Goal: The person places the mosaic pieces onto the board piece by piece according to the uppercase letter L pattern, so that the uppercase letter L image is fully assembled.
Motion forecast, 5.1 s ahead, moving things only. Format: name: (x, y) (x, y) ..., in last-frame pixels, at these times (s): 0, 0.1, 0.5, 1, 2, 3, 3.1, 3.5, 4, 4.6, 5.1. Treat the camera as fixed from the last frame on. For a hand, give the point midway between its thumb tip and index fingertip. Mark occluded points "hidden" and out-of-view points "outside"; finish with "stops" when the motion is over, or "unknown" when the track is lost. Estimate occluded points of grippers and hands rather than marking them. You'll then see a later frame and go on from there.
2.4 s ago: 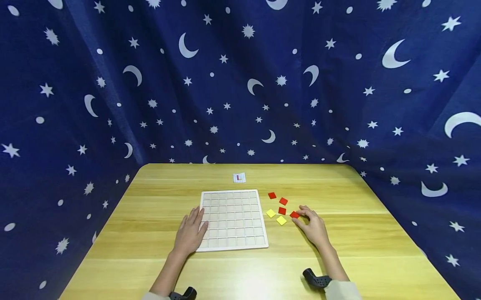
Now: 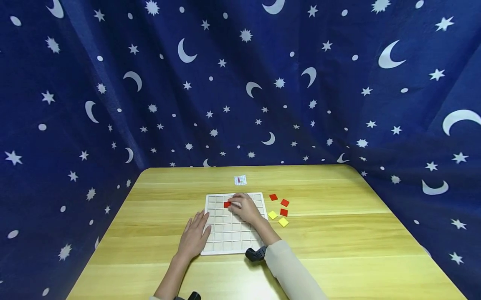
red square tile: (283, 212) (283, 212) (284, 212) (284, 212) (232, 207) (227, 212) stops
red square tile: (274, 197) (274, 197) (274, 197) (274, 197) (274, 197) (274, 197) (274, 197) (274, 197) (272, 198) (257, 201) (230, 218)
right hand: (233, 205) (237, 204) (275, 203) (291, 215) (238, 209) (244, 206) (251, 203) (274, 196) (280, 199) (264, 205) (238, 219)

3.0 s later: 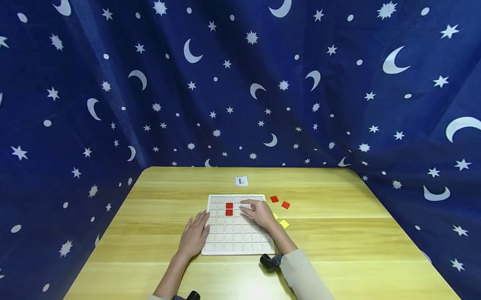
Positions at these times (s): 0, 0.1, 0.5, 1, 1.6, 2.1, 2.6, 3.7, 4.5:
red square tile: (274, 199) (274, 199) (274, 199) (274, 200) (258, 202) (232, 218) stops
right hand: (246, 207) (253, 204) (276, 198) (282, 201) (266, 206) (240, 220) (235, 223) (259, 216) (293, 207)

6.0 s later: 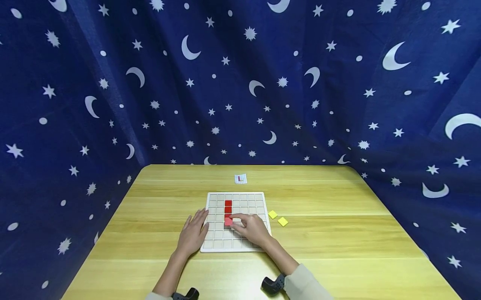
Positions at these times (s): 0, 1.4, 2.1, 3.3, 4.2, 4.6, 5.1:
yellow square tile: (283, 221) (283, 221) (282, 221) (248, 225) (237, 225) stops
right hand: (235, 225) (253, 223) (288, 224) (253, 228) (241, 228) (245, 228) (272, 218)

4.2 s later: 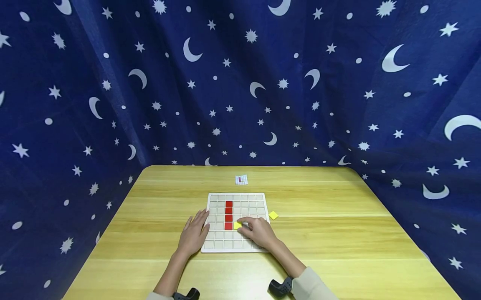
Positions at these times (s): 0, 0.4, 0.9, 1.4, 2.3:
yellow square tile: (273, 215) (273, 215) (273, 215) (273, 214) (250, 224)
right hand: (242, 228) (245, 228) (272, 218) (280, 218) (257, 227)

